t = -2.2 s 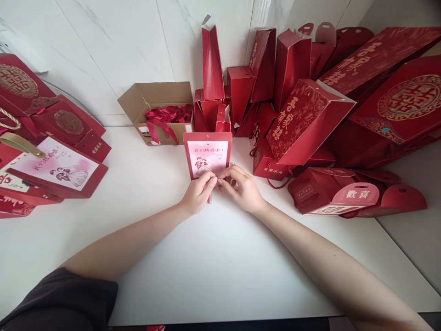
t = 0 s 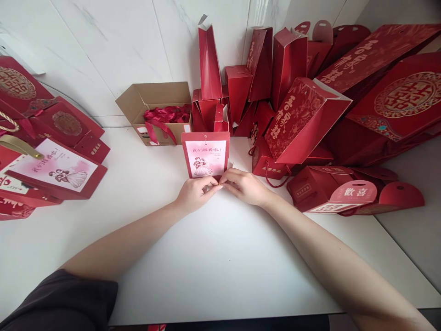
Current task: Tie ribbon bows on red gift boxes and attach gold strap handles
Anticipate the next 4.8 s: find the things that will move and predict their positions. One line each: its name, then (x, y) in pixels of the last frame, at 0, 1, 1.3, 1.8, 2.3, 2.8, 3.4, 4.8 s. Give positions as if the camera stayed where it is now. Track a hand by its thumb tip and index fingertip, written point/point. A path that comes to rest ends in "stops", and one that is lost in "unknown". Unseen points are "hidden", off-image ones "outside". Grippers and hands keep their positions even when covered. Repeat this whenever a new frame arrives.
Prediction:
gold strap handle: (230, 165) (230, 165) (230, 165) (230, 165) (230, 165) (230, 165) hidden (220, 182)
right hand: (224, 185)/(221, 186) (224, 190)/(221, 192) (224, 188)/(221, 190) (225, 186)/(220, 182) (225, 183)/(222, 185) (223, 184)/(223, 185) (226, 176)/(222, 181) (238, 158)/(238, 162)

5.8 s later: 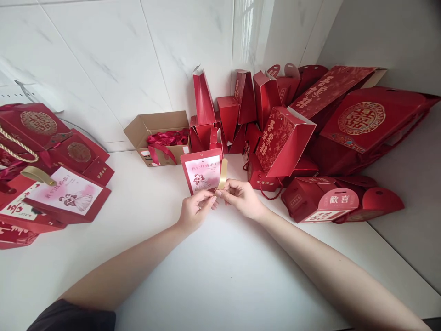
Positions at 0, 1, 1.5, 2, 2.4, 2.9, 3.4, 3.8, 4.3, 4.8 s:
red gift box with pink wedding card: (203, 173) (215, 202) stops
gold strap handle: (223, 174) (205, 176) (206, 168) (236, 149) (229, 155) (227, 156) (223, 156) (211, 161) (214, 163) (217, 162)
left hand: (214, 198)/(215, 198) (208, 185)/(211, 166) (210, 184)/(216, 184) (213, 187)/(219, 180) (217, 186)/(218, 184) (213, 181)/(213, 191) (218, 186)/(219, 187) (210, 178)/(211, 182) (212, 180)/(212, 186) (213, 182)/(213, 187)
right hand: (218, 193)/(222, 196) (220, 195)/(218, 198) (215, 195)/(217, 198) (227, 169)/(227, 176) (227, 172)/(224, 174) (221, 178)/(228, 184) (220, 180)/(227, 186) (224, 186)/(224, 186) (218, 189)/(218, 190) (219, 190)/(217, 191)

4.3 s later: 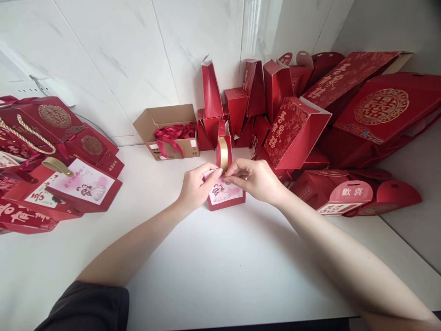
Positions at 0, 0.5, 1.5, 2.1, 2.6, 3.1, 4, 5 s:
red gift box with pink wedding card: (225, 189) (226, 190) (228, 191) (228, 202) (228, 217) (226, 216) (227, 215) (226, 197)
gold strap handle: (224, 154) (226, 153) (218, 161) (212, 167) (214, 182) (216, 183) (221, 184) (227, 160)
left hand: (221, 171)/(221, 177) (222, 173)/(222, 178) (225, 179)/(228, 176) (225, 192)/(227, 190) (219, 207)/(224, 202) (221, 205)/(224, 202) (223, 202)/(224, 195) (223, 173)/(223, 166)
right hand: (228, 180)/(228, 180) (229, 180)/(227, 182) (229, 177)/(231, 177) (240, 167)/(227, 147) (231, 178)/(226, 182) (230, 191)/(230, 192) (233, 192)/(233, 196) (235, 173)/(234, 176)

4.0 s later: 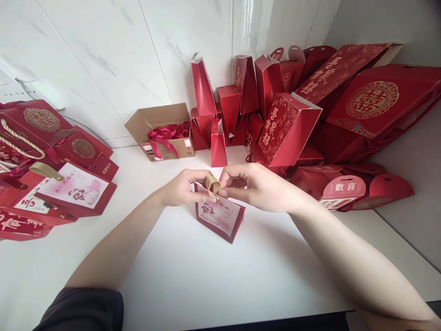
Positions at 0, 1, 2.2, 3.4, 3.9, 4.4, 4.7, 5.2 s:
red gift box with pink wedding card: (219, 215) (219, 197) (220, 195) stops
gold strap handle: (212, 185) (218, 160) (219, 165) (215, 167) (215, 165) (215, 167) (217, 166) (219, 165)
left hand: (215, 202)/(216, 195) (215, 173)/(215, 166) (221, 181)/(223, 178) (224, 186)/(219, 190) (218, 181)/(213, 190) (217, 180)/(216, 185) (216, 178)/(213, 188) (218, 181)/(219, 185)
right hand: (224, 192)/(224, 196) (227, 173)/(227, 175) (226, 170)/(225, 171) (218, 178)/(220, 177) (218, 175)/(221, 178) (224, 179)/(219, 177) (224, 180)/(220, 177) (218, 170)/(222, 176)

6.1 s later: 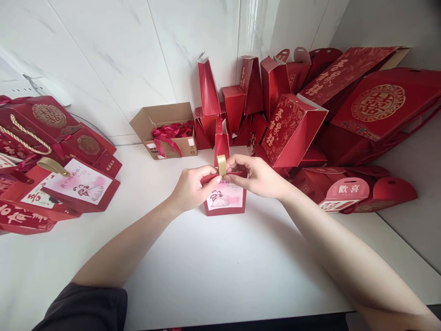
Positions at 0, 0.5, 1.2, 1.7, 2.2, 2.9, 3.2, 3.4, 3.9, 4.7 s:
right hand: (227, 180)/(225, 175) (227, 172)/(229, 173) (228, 177)/(233, 185) (230, 170)/(229, 172) (227, 172)/(228, 168) (228, 172)/(228, 170) (227, 173)/(228, 170) (227, 173)/(228, 171) (229, 171)/(229, 171) (226, 173)/(230, 176)

